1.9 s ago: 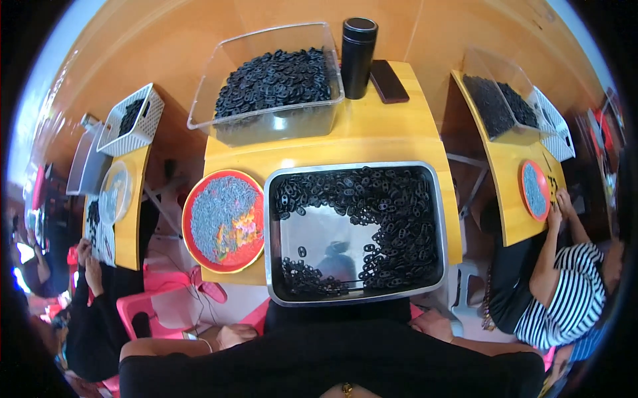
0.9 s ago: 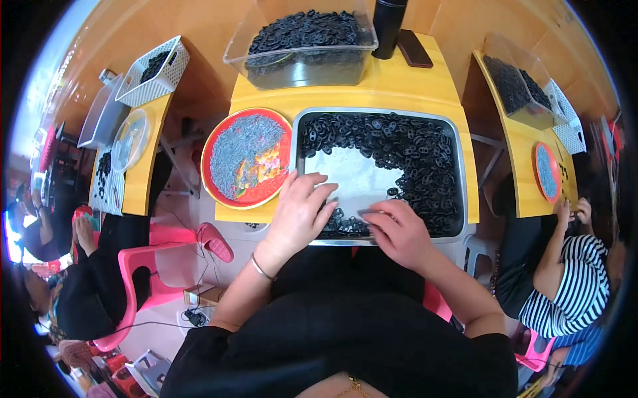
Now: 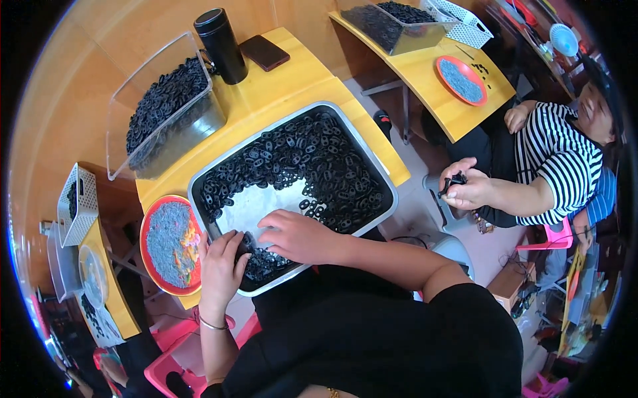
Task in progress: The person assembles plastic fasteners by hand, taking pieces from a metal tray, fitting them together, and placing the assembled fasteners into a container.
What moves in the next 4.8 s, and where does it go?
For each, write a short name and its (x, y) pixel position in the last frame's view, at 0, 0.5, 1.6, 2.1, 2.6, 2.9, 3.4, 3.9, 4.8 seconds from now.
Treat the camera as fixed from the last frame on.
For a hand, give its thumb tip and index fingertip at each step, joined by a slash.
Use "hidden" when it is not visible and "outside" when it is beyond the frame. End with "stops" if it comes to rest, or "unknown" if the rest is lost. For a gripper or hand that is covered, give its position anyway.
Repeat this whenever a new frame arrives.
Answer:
handful of black plastic scraps: (455, 181) (455, 181) (386, 194) (373, 188) (373, 185) (367, 182) (356, 177) (279, 190) (206, 234)
left hand: (249, 253)/(243, 233) (314, 174)/(347, 162) (361, 163)/(388, 151) (331, 155)/(364, 139) (360, 140)/(362, 122) (361, 139)/(363, 122) (336, 145)/(345, 123) (254, 156)/(269, 126) (173, 227)/(176, 192)
right hand: (276, 247)/(268, 238) (393, 155)/(372, 144) (423, 170)/(401, 150) (406, 161)/(376, 145) (388, 154)/(363, 141) (386, 152)/(361, 140) (378, 152)/(355, 140) (277, 166)/(267, 138) (222, 200)/(211, 184)

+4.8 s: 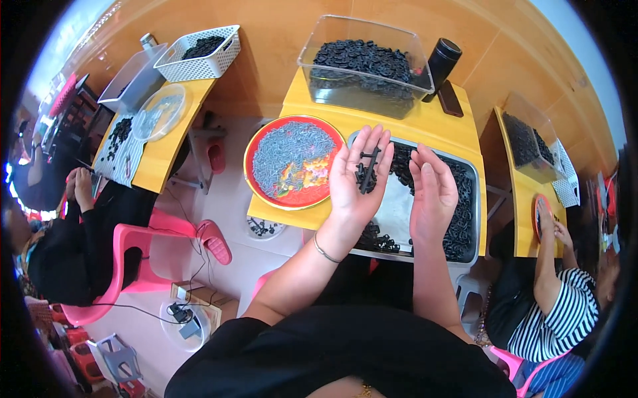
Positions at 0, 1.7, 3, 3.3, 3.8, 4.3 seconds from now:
handful of black plastic scraps: (367, 172) (209, 233) (265, 216) (265, 216) (265, 216) hidden
left hand: (345, 142)/(372, 124) (190, 220)/(198, 202) (242, 246)/(251, 248) (251, 257)/(256, 263) (236, 234)/(239, 236) (133, 208)/(139, 188)
right hand: (431, 163)/(427, 147) (392, 237)/(388, 232) (397, 236)/(392, 232) (399, 237)/(396, 233) (403, 263)/(403, 259) (434, 270)/(437, 268)

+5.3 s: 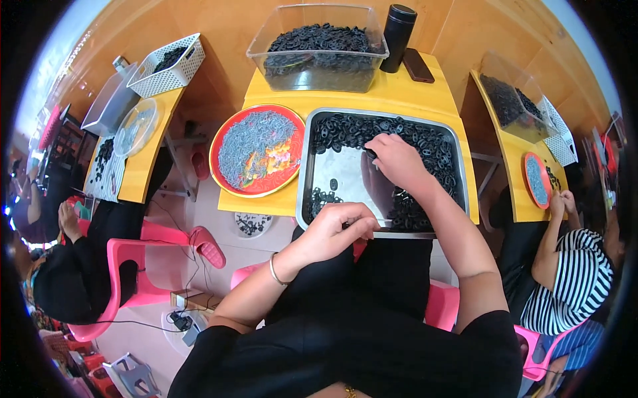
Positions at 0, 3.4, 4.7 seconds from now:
left hand: (374, 220)/(376, 224) (322, 213)/(319, 197) (341, 219)/(343, 209)

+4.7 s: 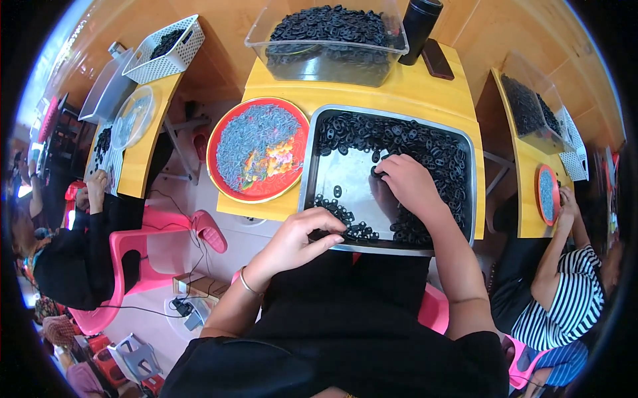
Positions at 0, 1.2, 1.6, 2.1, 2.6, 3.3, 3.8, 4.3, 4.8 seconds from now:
black oval fastener shell: (377, 171) (353, 178) (345, 178) (342, 182) (338, 184) (336, 184) (335, 191) (334, 198) (333, 205)
left hand: (342, 235)/(344, 224) (349, 178)/(353, 168) (339, 181)/(345, 165) (339, 182)/(343, 170) (335, 182)/(341, 170) (330, 183)/(339, 169) (356, 193)/(358, 190) (368, 217)/(369, 220) (361, 207)/(362, 206)
right hand: (388, 178)/(383, 168) (411, 195)/(411, 188) (413, 209)/(411, 201) (404, 201)/(405, 199) (408, 193)/(406, 187) (403, 193)/(400, 187) (382, 203)/(382, 180) (373, 222)/(373, 194) (391, 187)/(392, 178)

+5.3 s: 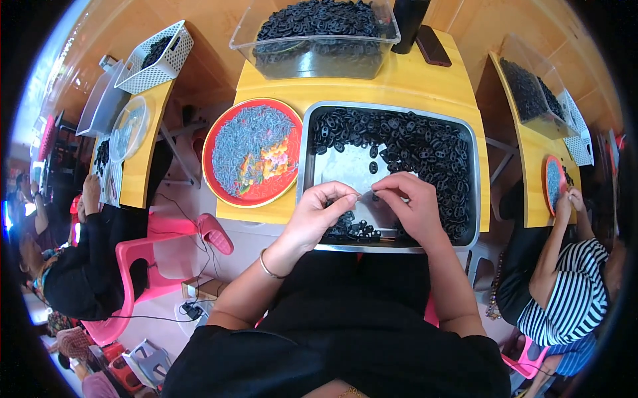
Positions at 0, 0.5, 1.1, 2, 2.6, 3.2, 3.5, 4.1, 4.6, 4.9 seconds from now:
black oval fastener shell: (329, 203) (331, 207) (330, 208) (326, 204) (327, 205) (319, 211) (318, 214) (318, 212) (323, 205) (320, 204)
small black fastener insert: (375, 196) (371, 199) (368, 201) (364, 195) (367, 196) (354, 199) (355, 206) (357, 204) (367, 199) (357, 193)
left hand: (355, 197)/(359, 196) (361, 203)/(362, 200) (360, 205)/(361, 203) (356, 195)/(357, 193) (362, 203)/(359, 189) (347, 196)/(346, 190) (351, 205)/(354, 193) (355, 206)/(358, 196) (357, 202)/(362, 192) (355, 196)/(356, 187)
right hand: (384, 192)/(379, 186) (375, 202)/(375, 188) (379, 202)/(375, 194) (374, 197)/(369, 185) (375, 195)/(372, 186) (373, 197)/(368, 180) (372, 203)/(367, 194) (372, 200)/(376, 195) (375, 196)/(377, 192) (388, 197)/(384, 184)

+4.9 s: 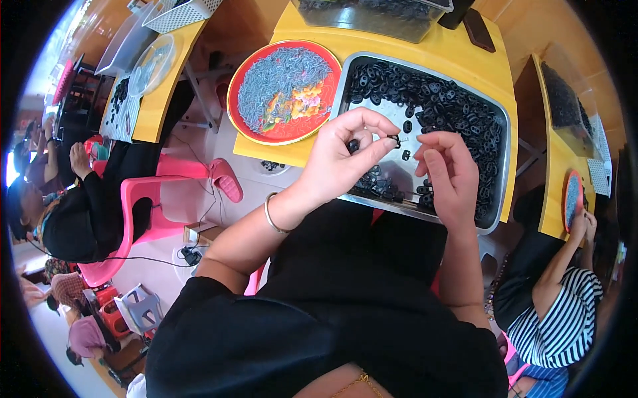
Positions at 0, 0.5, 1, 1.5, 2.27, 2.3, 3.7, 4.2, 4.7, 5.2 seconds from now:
black oval fastener shell: (353, 145) (352, 156) (352, 162) (348, 157) (344, 169) (344, 169) (346, 154) (348, 155) (347, 157) hidden
small black fastener insert: (395, 140) (395, 159) (396, 159) (391, 155) (388, 155) (388, 156) (388, 147) (391, 146) (391, 150) (398, 155)
left hand: (392, 144)/(394, 134) (392, 159)/(395, 148) (394, 162)/(388, 145) (390, 155)/(387, 143) (377, 158)/(378, 145) (379, 158)/(380, 145) (383, 145)/(386, 134) (385, 144)/(385, 140) (386, 147)/(386, 145) (392, 154)/(391, 147)
right hand: (425, 152)/(423, 137) (414, 165)/(412, 150) (411, 161)/(414, 153) (410, 153)/(409, 144) (399, 153)/(405, 148) (399, 153)/(404, 148) (408, 148)/(410, 138) (409, 144)/(412, 138) (410, 150)/(413, 140) (411, 154)/(410, 146)

